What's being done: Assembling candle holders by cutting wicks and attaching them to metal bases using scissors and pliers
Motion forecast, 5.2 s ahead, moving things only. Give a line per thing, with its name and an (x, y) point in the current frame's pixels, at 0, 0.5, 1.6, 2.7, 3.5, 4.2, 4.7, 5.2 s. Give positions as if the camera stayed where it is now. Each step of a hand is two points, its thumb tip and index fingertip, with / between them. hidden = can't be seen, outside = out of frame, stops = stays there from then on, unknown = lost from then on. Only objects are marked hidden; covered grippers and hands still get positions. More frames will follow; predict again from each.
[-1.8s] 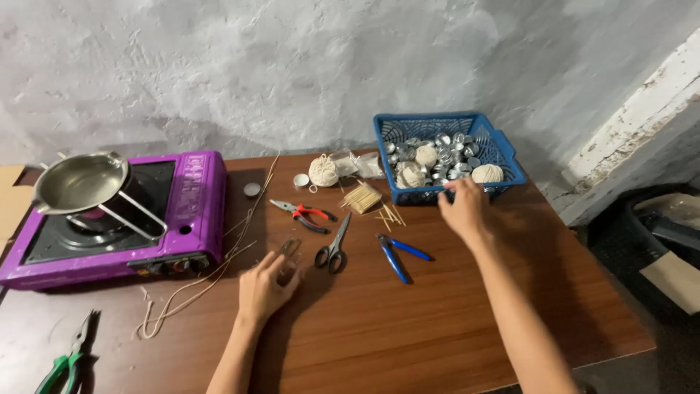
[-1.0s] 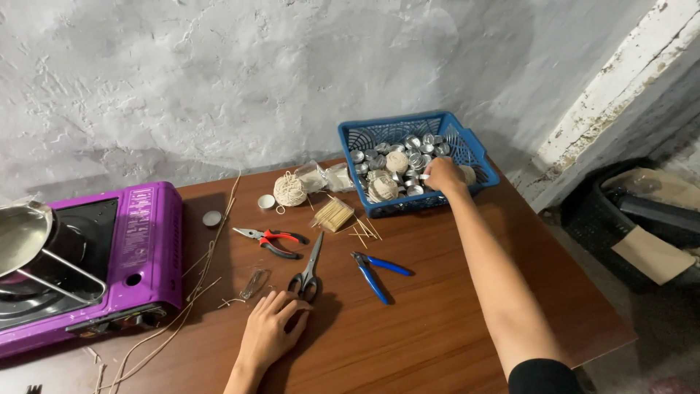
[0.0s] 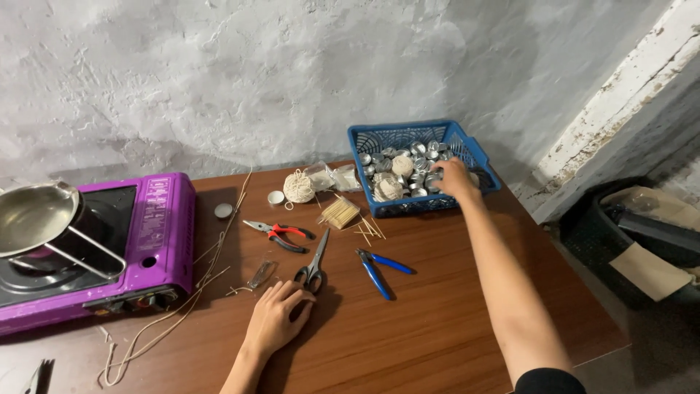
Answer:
blue wire cutters: (380, 268) (380, 268) (380, 268) (383, 274) (386, 286) stops
small metal tealight cup: hidden hidden (402, 194) (338, 297) stops
left hand: (307, 304)/(311, 302) (309, 302)/(312, 301) (308, 302)/(311, 300) (350, 266)/(340, 264) (350, 266)/(338, 259) (318, 294)/(320, 291) (317, 298)/(319, 295) (310, 301)/(308, 295)
right hand: (431, 184)/(430, 173) (415, 197)/(416, 194) (411, 200)/(400, 183) (383, 285)/(387, 263) (365, 260)/(360, 254) (337, 282)/(342, 281) (321, 295)/(327, 293) (321, 295)/(326, 297)

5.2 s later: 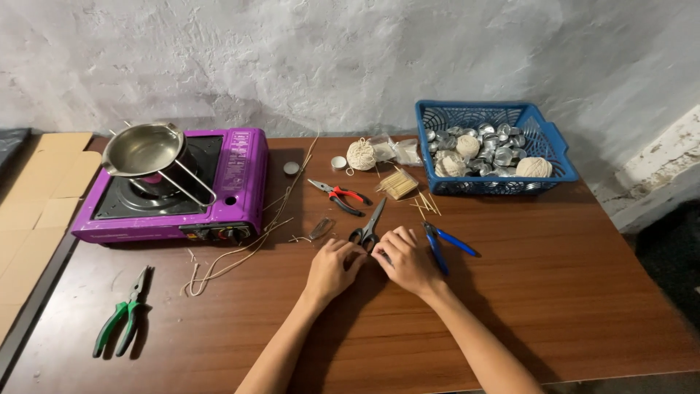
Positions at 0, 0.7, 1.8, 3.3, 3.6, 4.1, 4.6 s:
short wick piece: hidden hidden hidden (379, 234) (395, 232) stops
left hand: (364, 256)/(363, 251) (354, 253)/(353, 251) (355, 257)/(354, 254) (349, 246)/(348, 244) stops
right hand: (375, 253)/(379, 255) (379, 195)/(379, 192) (379, 183)/(383, 185) (401, 226)/(400, 217) (388, 225)/(390, 219) (381, 234)/(386, 228) (404, 236)/(403, 232)

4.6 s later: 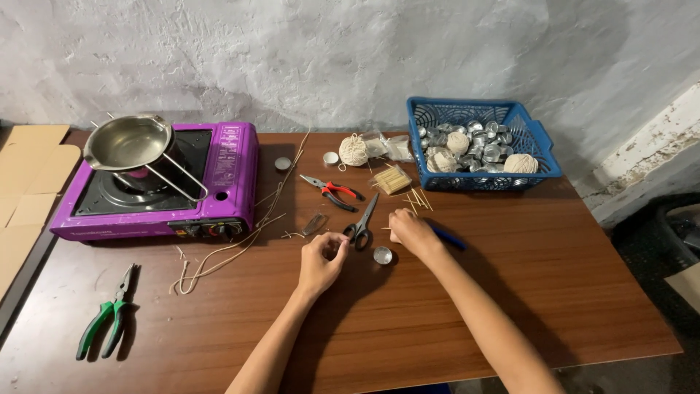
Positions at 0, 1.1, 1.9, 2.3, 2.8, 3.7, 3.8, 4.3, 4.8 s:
short wick piece: (386, 229) (363, 245) (366, 246) (365, 246) (365, 247) (362, 245) stops
left hand: (347, 244)/(348, 240) (363, 247)/(363, 244) (363, 251)/(364, 245) (364, 252)/(364, 245) (366, 252)/(365, 245) (367, 247)/(366, 242) (366, 247)/(366, 242) (365, 244)/(367, 242) (364, 247)/(363, 246)
right hand: (397, 232)/(397, 228) (366, 252)/(364, 246) (369, 252)/(366, 242) (370, 248)/(366, 241) (370, 248)/(366, 242) (370, 247)/(361, 251) (372, 248)/(363, 252) (372, 246)/(362, 246) (366, 249)/(360, 242)

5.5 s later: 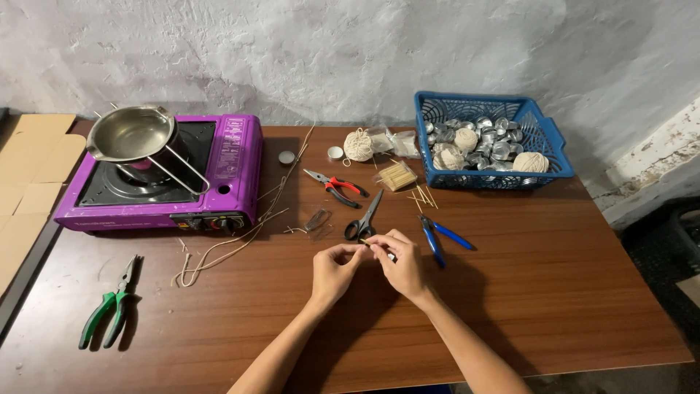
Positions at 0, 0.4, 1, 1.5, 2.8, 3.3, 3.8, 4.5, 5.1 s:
short wick piece: (365, 243) (364, 245) (357, 262) (363, 248) (363, 256) (364, 250) (363, 245) (364, 247) (360, 242)
left hand: (367, 250)/(365, 247) (360, 254)/(352, 259) (356, 257)/(355, 256) (360, 253)/(349, 257) (358, 252)/(358, 245) (367, 249)/(367, 244) (367, 246)/(365, 248) stops
right hand: (372, 245)/(367, 240) (373, 247)/(368, 247) (364, 260)/(361, 261) (371, 247)/(366, 247) (367, 257)/(363, 253) (371, 252)/(366, 248) (370, 247)/(365, 244) stops

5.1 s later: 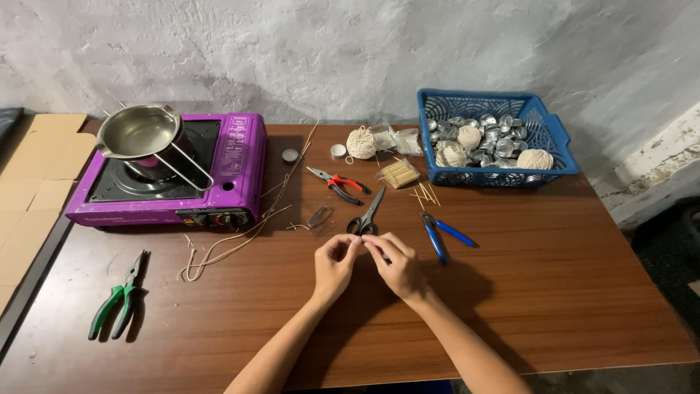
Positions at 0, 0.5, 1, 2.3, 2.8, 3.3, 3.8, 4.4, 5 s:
red and black pliers: (337, 182) (337, 182) (337, 182) (337, 182) (339, 180) (374, 232) (366, 241) stops
short wick piece: (360, 238) (356, 236) (358, 240) (323, 219) (330, 219) (345, 222) (343, 223) (350, 222) (349, 229)
left hand: (359, 239)/(361, 240) (358, 238)/(359, 239) (359, 239)/(358, 240) (320, 222)/(323, 220) (327, 225)/(326, 215) (338, 229)/(333, 217) (339, 229)/(331, 223) (341, 229)/(343, 223) (344, 229)/(347, 229)
right hand: (366, 242)/(361, 236) (369, 242)/(357, 236) (367, 244)/(363, 239) (359, 209)/(363, 199) (345, 193)/(355, 187) (393, 235)/(386, 255) (377, 252)/(381, 264) (379, 261)/(381, 258) (367, 259)/(358, 256)

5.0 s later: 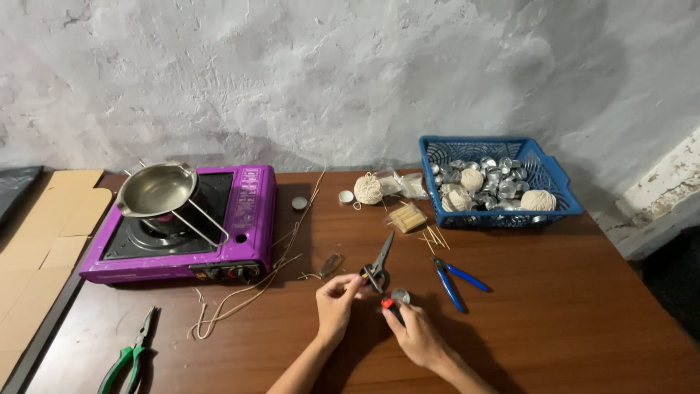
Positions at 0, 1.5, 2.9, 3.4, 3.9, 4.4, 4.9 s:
left hand: (360, 278)/(362, 278) (367, 278)/(371, 285) (369, 281)/(372, 289) (369, 280)/(373, 288) (369, 282)/(373, 288) (372, 289)/(369, 279) (369, 282)/(372, 285)
right hand: (384, 309)/(375, 306) (391, 315)/(391, 315) (391, 316)/(391, 317) stops

